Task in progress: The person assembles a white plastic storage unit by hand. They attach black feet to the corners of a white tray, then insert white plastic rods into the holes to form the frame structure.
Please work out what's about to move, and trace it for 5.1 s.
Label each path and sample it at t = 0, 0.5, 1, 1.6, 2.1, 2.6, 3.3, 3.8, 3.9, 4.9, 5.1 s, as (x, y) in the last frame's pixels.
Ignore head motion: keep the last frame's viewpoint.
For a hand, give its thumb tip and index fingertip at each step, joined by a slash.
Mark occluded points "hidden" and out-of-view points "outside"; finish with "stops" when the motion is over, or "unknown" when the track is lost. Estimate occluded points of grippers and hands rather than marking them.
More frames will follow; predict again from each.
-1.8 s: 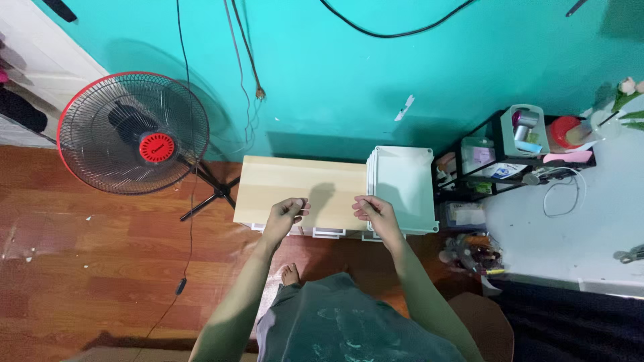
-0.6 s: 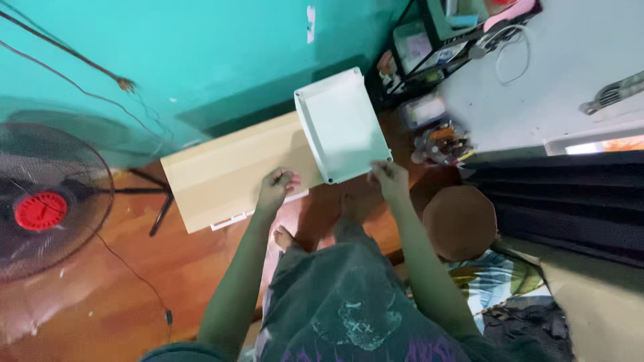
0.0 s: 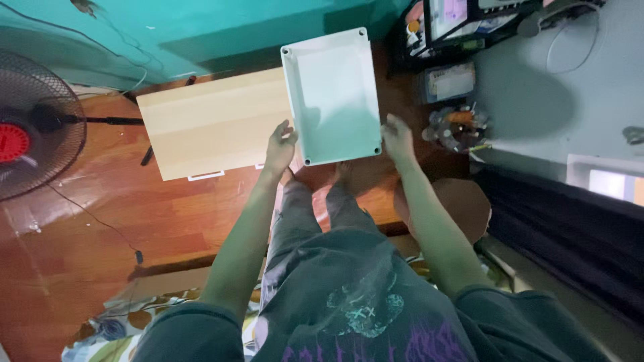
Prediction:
white plastic tray: (331, 98) (339, 94) (311, 125) (182, 119) (168, 154) (188, 157) (183, 153) (175, 142) (173, 141) (158, 139) (160, 140)
left hand: (295, 129)/(287, 119) (306, 128)/(302, 123) (240, 149)/(239, 137) (118, 183)/(121, 163) (69, 186)/(96, 166) (61, 199)/(74, 167) (94, 171)/(120, 157) (63, 187)/(81, 158) (62, 187)/(78, 159) (55, 167)/(100, 167) (56, 167)/(100, 169)
right hand: (383, 123)/(388, 114) (380, 126)/(383, 118) (352, 112)/(351, 105) (245, 138)/(253, 116) (256, 153)/(249, 126) (274, 139)/(268, 123) (244, 162)/(251, 134) (260, 134)/(250, 129) (253, 134)/(243, 130) (228, 148)/(222, 137) (233, 146)/(225, 137)

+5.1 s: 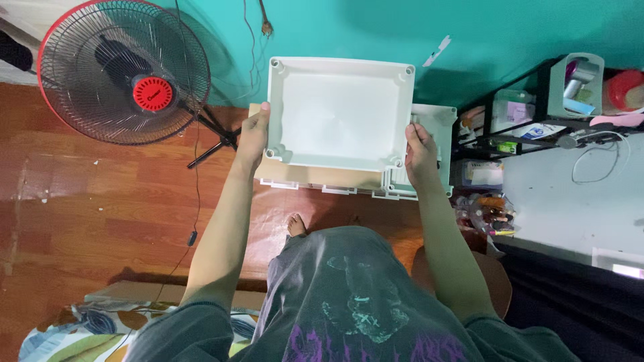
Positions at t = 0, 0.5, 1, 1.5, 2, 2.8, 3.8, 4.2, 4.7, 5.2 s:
white plastic tray: (339, 114) (344, 118) (329, 118) (320, 135) (321, 133) (323, 144) stops
black caster wheel with white stem: (438, 165) (438, 165) (438, 165) (438, 165) (438, 165) (438, 165) (433, 161) (439, 159) (438, 148) (386, 127)
left hand: (266, 104)/(280, 121) (263, 111)/(279, 102) (277, 143)/(279, 127) (284, 152)/(281, 141) (283, 150)/(277, 138) (345, 146)/(350, 152) (427, 146)/(427, 149) (424, 150)/(425, 154) (428, 124)/(431, 127) (389, 97)/(390, 91)
right hand: (412, 127)/(400, 122) (428, 116)/(407, 130) (370, 136)/(370, 128) (350, 154)/(352, 155) (350, 153)/(358, 156) (406, 156)/(400, 152) (452, 150)/(461, 148) (456, 150)/(467, 148) (457, 131)/(457, 123) (410, 111)/(400, 108)

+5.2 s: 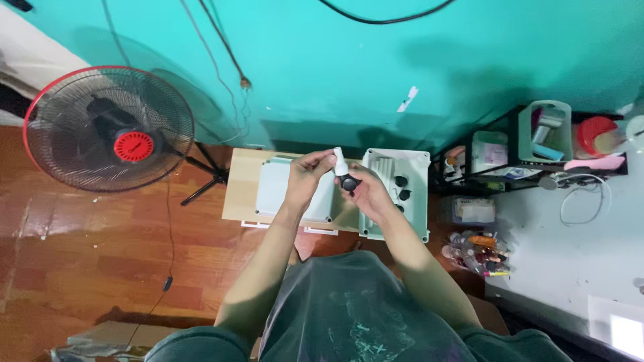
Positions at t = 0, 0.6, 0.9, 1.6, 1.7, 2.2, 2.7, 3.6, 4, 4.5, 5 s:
black caster wheel with white stem: (346, 177) (335, 176) (332, 168) (339, 192) (330, 199) (341, 202) (350, 188) (343, 187) stops
left hand: (333, 160)/(335, 153) (313, 168)/(317, 157) (313, 170)/(317, 158) (310, 183)/(311, 177) (315, 190)/(317, 183) (337, 182)/(338, 176) (334, 201)/(334, 162) stops
right hand: (354, 170)/(346, 167) (329, 178)/(325, 167) (320, 178)/(323, 164) (323, 188)/(327, 174) (334, 190)/(324, 188) (351, 183)/(347, 191) (350, 176)/(355, 168) (340, 168)/(353, 166) (343, 164)/(350, 170) (343, 171)/(352, 178) (347, 173)/(350, 170)

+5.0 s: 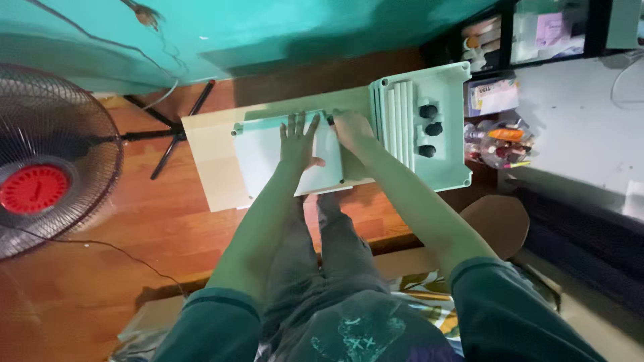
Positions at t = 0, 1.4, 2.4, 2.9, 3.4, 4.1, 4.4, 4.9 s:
left hand: (323, 166)/(317, 114) (310, 165)/(316, 118) stops
right hand: (333, 124)/(336, 118) (333, 118)/(343, 131) (328, 126)/(340, 131) (339, 130)/(337, 108) (336, 125)/(349, 114) (333, 133)/(336, 115) (327, 110)/(339, 123) (333, 118)/(347, 126)

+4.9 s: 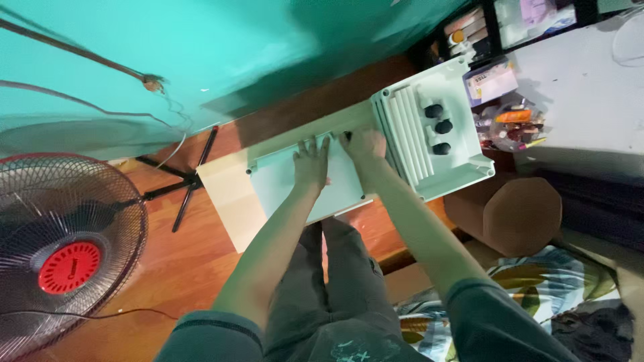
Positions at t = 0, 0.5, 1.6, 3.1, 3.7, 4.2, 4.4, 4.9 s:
black caster wheel with white stem: (347, 136) (329, 147) (329, 147) (329, 147) (329, 147) (329, 147) (329, 147) hidden
black caster wheel with white stem: (441, 149) (441, 149) (446, 170) (267, 351) (217, 322) (206, 246) (202, 214) (202, 205)
left hand: (329, 183)/(325, 137) (326, 181)/(321, 137) (416, 178)/(417, 179) (244, 357)/(227, 331) (207, 304)/(222, 303) (207, 245)/(215, 241) (236, 223)/(207, 223) (242, 218)/(214, 218)
right hand: (341, 136)/(357, 140) (357, 157)/(368, 167) (438, 176)/(452, 163) outside/(257, 347) (222, 334)/(205, 314) (206, 256)/(198, 241) (201, 224)/(195, 211) (206, 209)/(205, 201)

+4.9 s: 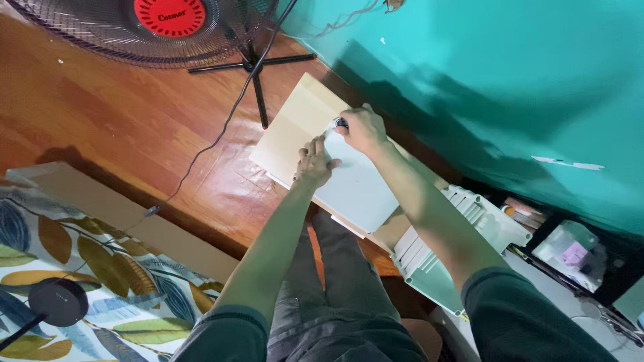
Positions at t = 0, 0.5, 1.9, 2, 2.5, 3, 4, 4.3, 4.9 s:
right hand: (339, 130)/(345, 124) (341, 137)/(333, 126) (336, 107)/(346, 118) (333, 113)/(348, 123) (326, 111)/(342, 119) (329, 127)/(348, 133) (327, 131)/(339, 126) (327, 134)/(333, 109) (329, 134)/(329, 117)

